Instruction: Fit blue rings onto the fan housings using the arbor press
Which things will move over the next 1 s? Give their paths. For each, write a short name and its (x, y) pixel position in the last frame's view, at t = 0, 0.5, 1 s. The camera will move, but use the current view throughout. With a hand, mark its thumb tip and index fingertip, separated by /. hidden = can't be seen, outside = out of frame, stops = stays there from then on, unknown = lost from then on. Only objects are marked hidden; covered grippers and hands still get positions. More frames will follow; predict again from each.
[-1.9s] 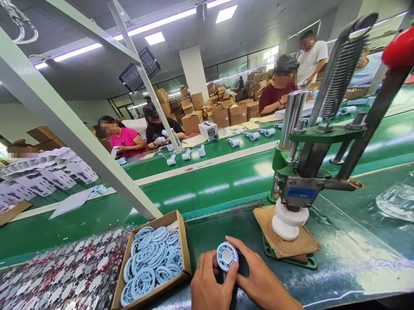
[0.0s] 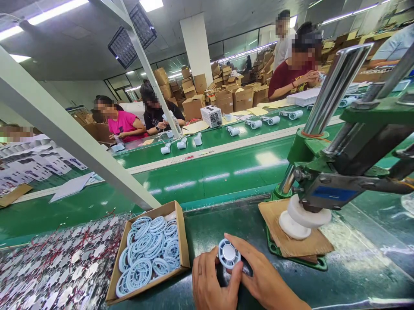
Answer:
fan housing with light blue ring: (228, 253) (229, 255) (285, 229)
left hand: (232, 262)/(218, 251) (231, 260)/(220, 241) (295, 238)/(276, 213)

